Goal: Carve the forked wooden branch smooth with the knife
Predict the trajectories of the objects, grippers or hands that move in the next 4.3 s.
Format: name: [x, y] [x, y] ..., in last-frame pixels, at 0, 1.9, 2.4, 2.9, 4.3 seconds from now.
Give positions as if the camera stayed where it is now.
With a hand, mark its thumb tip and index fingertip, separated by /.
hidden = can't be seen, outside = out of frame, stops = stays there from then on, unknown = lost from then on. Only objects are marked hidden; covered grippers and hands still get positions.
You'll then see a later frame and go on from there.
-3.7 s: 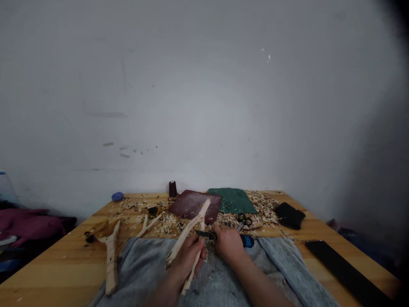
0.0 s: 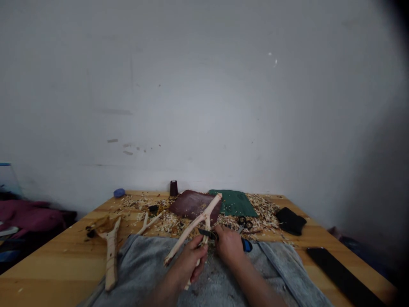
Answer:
knife with blue and black handle: [224, 239] [236, 232] [228, 237] [232, 232] [229, 236]
right hand: [221, 237]/[216, 234] [233, 228]/[228, 225] [223, 232]/[219, 231] [229, 228]/[225, 226] [223, 233]/[219, 231]

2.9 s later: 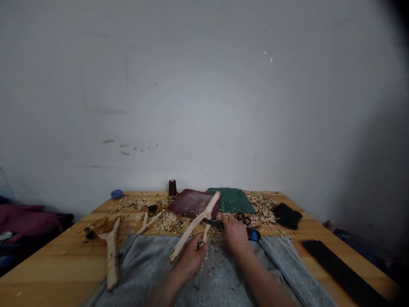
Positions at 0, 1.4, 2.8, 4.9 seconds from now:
knife with blue and black handle: [231, 229] [228, 232] [225, 234] [225, 234]
right hand: [228, 225]/[224, 223] [223, 230]/[219, 228] [221, 233]/[214, 230] [223, 233]/[214, 228]

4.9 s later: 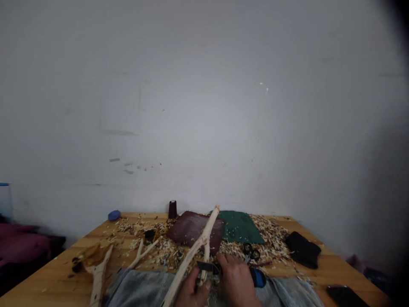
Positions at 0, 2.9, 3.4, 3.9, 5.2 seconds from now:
long forked wooden branch: [199, 243] [201, 252] hidden hidden [204, 253]
knife with blue and black handle: [231, 272] [239, 265] [233, 273] [237, 267] [241, 265]
left hand: [210, 281]/[207, 270] [209, 291]/[207, 296] unknown
right hand: [228, 269]/[218, 263] [234, 261]/[229, 257] [226, 266]/[222, 263] [232, 262]/[227, 260] [237, 260]/[231, 254]

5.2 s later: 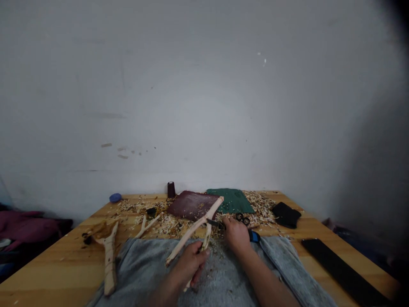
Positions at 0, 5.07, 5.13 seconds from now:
knife with blue and black handle: [233, 229] [225, 236] [223, 237]
right hand: [230, 226]/[224, 222] [219, 234]/[214, 229] [217, 236]/[213, 232]

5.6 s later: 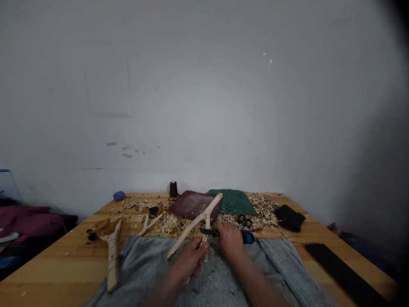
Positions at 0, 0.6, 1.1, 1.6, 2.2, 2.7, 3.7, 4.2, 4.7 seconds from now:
long forked wooden branch: [199, 218] [198, 219] [199, 218] [196, 218] [200, 219] [204, 221] stops
knife with blue and black handle: [227, 235] [223, 239] [240, 231] [225, 238] [228, 234] [235, 231] [236, 229] [227, 235] [227, 233]
left hand: [210, 240]/[203, 250] [209, 239]/[204, 249] [209, 239]/[207, 249] [206, 236]/[206, 245] [208, 239]/[208, 249] [210, 241]/[211, 252] [212, 245]/[208, 253] stops
right hand: [224, 230]/[220, 227] [217, 236]/[214, 234] [231, 227]/[227, 224] [221, 235]/[215, 232] [224, 233]/[219, 229] [230, 229]/[225, 224] [231, 229]/[226, 223] [224, 235]/[216, 227] [224, 232]/[217, 225]

